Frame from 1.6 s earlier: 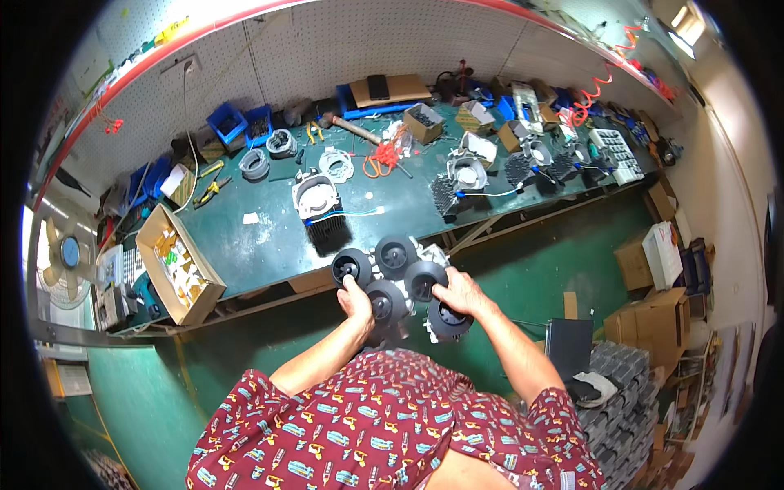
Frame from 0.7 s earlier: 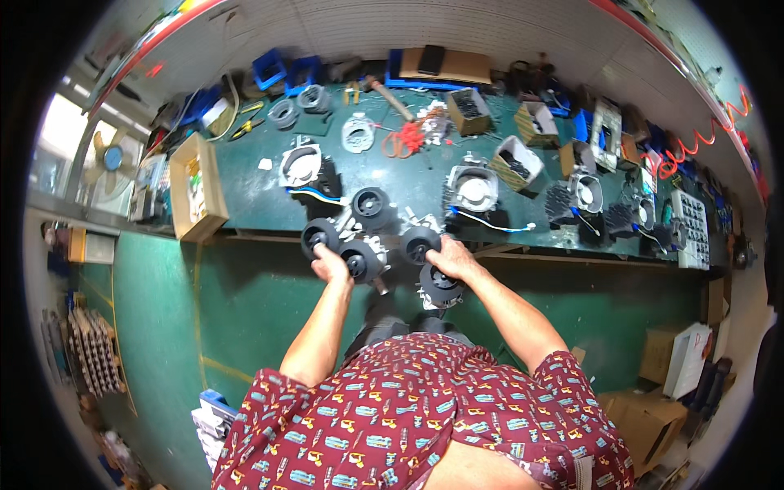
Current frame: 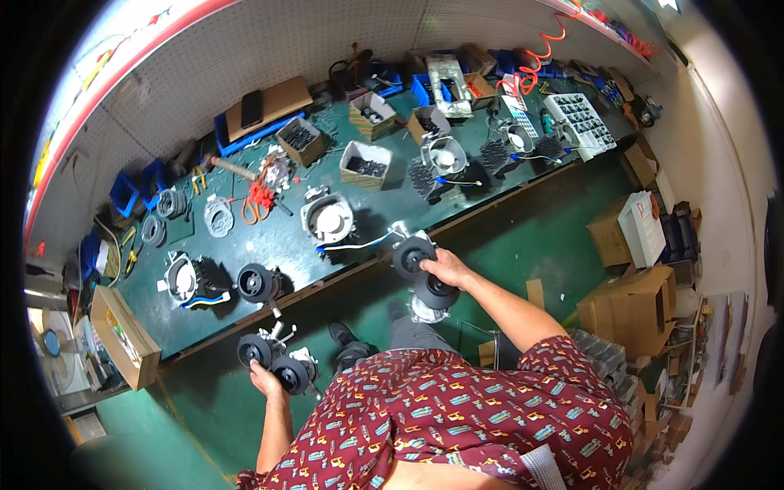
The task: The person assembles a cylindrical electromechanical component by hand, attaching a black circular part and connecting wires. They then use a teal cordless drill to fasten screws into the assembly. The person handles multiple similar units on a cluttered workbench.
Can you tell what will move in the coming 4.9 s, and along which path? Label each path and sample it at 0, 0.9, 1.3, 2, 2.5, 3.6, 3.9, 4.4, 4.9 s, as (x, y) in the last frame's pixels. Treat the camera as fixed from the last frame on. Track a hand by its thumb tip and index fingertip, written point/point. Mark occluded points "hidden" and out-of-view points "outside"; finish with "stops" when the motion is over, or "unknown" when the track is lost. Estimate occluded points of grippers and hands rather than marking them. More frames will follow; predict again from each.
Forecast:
black fan impeller on metal housing: (414, 257) (414, 213) stops
black fan impeller on metal housing: (435, 292) (477, 260) (555, 277) (572, 234) (587, 212) (620, 133) (614, 133) (603, 123) (584, 116)
black fan impeller on metal housing: (255, 350) (421, 296) (487, 222) (479, 181) (489, 182) stops
black fan impeller on metal housing: (292, 374) (393, 349) (455, 272) (457, 233) (475, 251) (504, 190) (488, 177) (534, 157) (534, 157)
left hand: (251, 359)/(262, 357) (398, 307)/(384, 314) (471, 226)/(453, 236) (467, 185)/(446, 201) (486, 206)/(468, 219) (499, 170)/(500, 177) (492, 159)/(484, 169) (563, 176)/(555, 179) (585, 115)/(572, 109)
right hand: (422, 266)/(426, 262) (471, 232)/(469, 240) (568, 256)/(563, 263) (583, 218)/(578, 221) (593, 192)/(587, 194) (621, 116)/(614, 115) (613, 116)/(607, 114) (602, 104)/(594, 105) (589, 96)/(576, 93)

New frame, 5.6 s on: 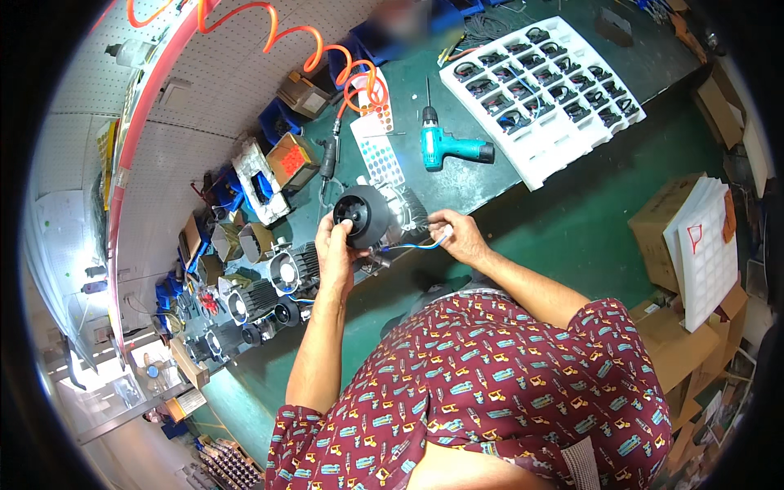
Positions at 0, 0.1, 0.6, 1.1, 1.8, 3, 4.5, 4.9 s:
left hand: (346, 221)/(349, 209) (346, 219)/(350, 209) (355, 220)/(353, 208) (358, 222)/(354, 210) (330, 230)/(336, 216) (390, 226)/(377, 216) (376, 207)/(379, 201) (390, 253)/(382, 240)
right hand: (434, 231)/(431, 220) (427, 234)/(426, 220) (418, 232)/(419, 221) (418, 233)/(419, 223) (422, 228)/(421, 221) (423, 196)/(426, 188) (403, 183)/(402, 187) (435, 232)/(435, 221)

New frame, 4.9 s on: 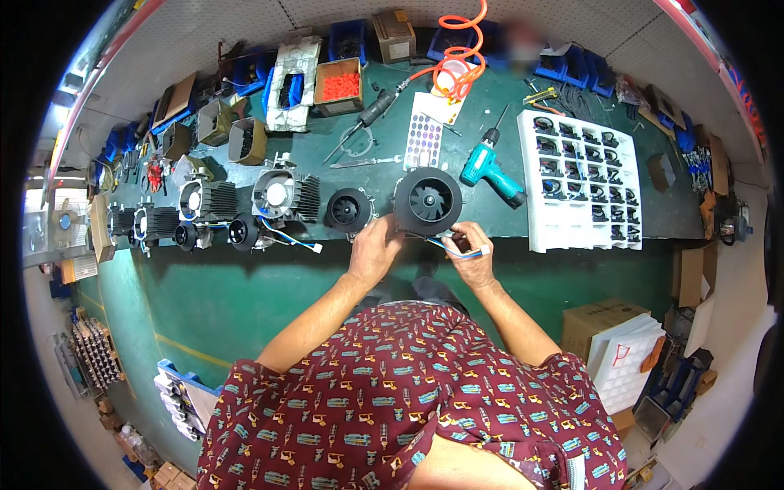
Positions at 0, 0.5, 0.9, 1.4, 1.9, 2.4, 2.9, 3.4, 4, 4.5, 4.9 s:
black fan impeller on metal housing: (349, 209) (349, 209) (350, 209) (346, 265) (261, 335) (228, 276) (248, 201) (264, 187) (281, 189) (295, 186) (310, 180)
left hand: (395, 234)/(395, 218) (398, 229)/(392, 222) (350, 214)/(347, 229) (337, 270)/(338, 271) (245, 339)/(251, 314) (209, 295)/(215, 250) (231, 200)/(245, 188) (248, 181)/(260, 179) (266, 221)/(264, 210) (272, 218)/(274, 208) (282, 192)/(282, 182)
right hand: (447, 239)/(453, 230) (445, 231)/(451, 227) (454, 239)/(461, 234) (413, 276)/(414, 273) (289, 295)/(295, 268) (260, 253)/(257, 243) (307, 200)/(311, 150) (318, 201)/(332, 156) (301, 220)/(311, 213) (316, 216)/(325, 214) (329, 192)/(333, 188)

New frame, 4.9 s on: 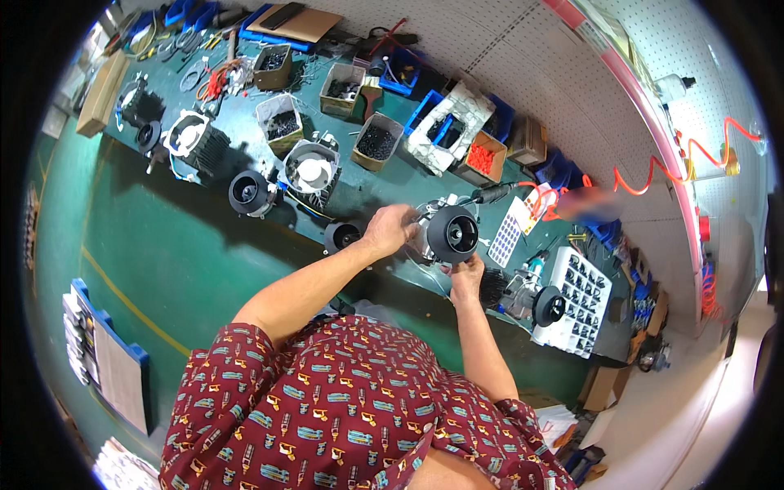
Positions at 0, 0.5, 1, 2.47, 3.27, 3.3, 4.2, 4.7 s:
black fan impeller on metal housing: (343, 238) (343, 238) (343, 238) (343, 238) hidden hidden (329, 246) (293, 268)
left hand: (414, 226)/(413, 215) (411, 231)/(412, 217) (418, 223)/(422, 212) (394, 246)/(392, 234) (390, 241)/(390, 231) (391, 242)/(391, 231) (323, 243)/(313, 236) (273, 268)/(278, 259)
right hand: (451, 249)/(453, 246) (451, 247)/(454, 243) (445, 224)/(444, 220) (428, 263)/(435, 259) (424, 260)/(430, 255) (424, 260)/(431, 256) (449, 278)/(450, 274) (348, 279)/(363, 257)

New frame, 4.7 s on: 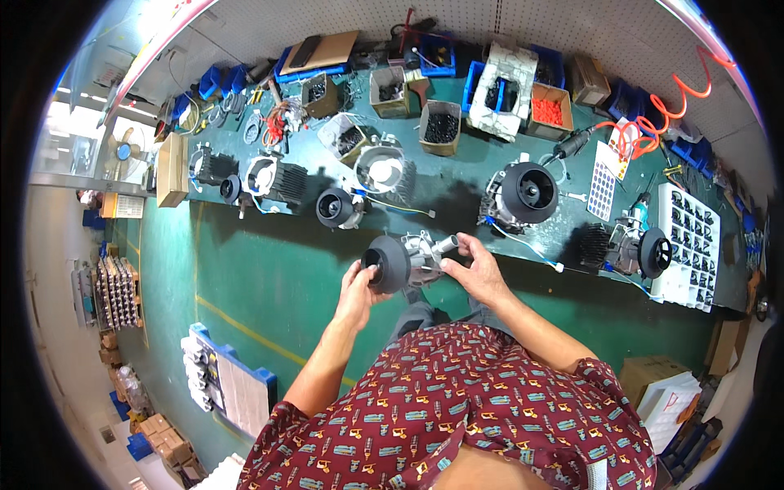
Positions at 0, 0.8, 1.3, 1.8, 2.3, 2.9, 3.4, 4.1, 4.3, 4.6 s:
black fan impeller on metal housing: (390, 263) (316, 250) (351, 169) (368, 155) (374, 166) (396, 166) (409, 164) (418, 168) stops
left hand: (371, 268)/(376, 259) (301, 250)/(318, 219) (337, 169)/(347, 153) (356, 153)/(363, 146) (336, 155)/(348, 155) (368, 194)/(366, 188) (376, 175)/(372, 164) (384, 166)/(381, 152) (397, 157)/(398, 154) (391, 151)/(396, 153)
right hand: (444, 264)/(457, 239) (376, 208)/(371, 228) (427, 186)/(421, 193) (408, 200)/(411, 195) (400, 202)/(408, 195) (410, 200)/(417, 197) (423, 178)/(429, 173) (433, 171)/(440, 169) (431, 164)/(434, 159) (433, 150)/(421, 154)

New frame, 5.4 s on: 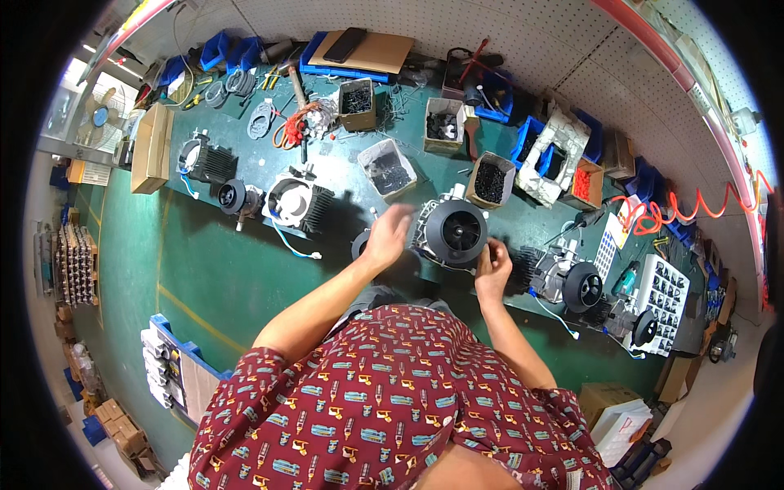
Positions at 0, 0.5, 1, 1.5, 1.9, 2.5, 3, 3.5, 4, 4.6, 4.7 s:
black fan impeller on metal housing: (364, 245) (364, 245) (378, 249) (378, 254) (311, 299) (226, 292) (263, 198) (282, 190) (295, 191) (314, 192) (320, 189)
left hand: (409, 220)/(408, 211) (415, 249)/(410, 238) (377, 257)/(365, 236) (372, 254)/(361, 232) (285, 301)/(289, 288) (199, 295)/(218, 267) (247, 194)/(256, 184) (268, 184)/(274, 178) (258, 194)/(264, 186) (288, 218)/(285, 207) (290, 217)/(285, 209)
right hand: (481, 244)/(480, 239) (454, 260)/(463, 257) (467, 264)/(473, 262) (449, 287)/(451, 287) (350, 272)/(346, 290) (261, 261)/(256, 241) (334, 178)/(325, 176) (354, 189)/(348, 186) (337, 236)/(338, 231) (319, 228)/(327, 225) (323, 226)/(331, 225)

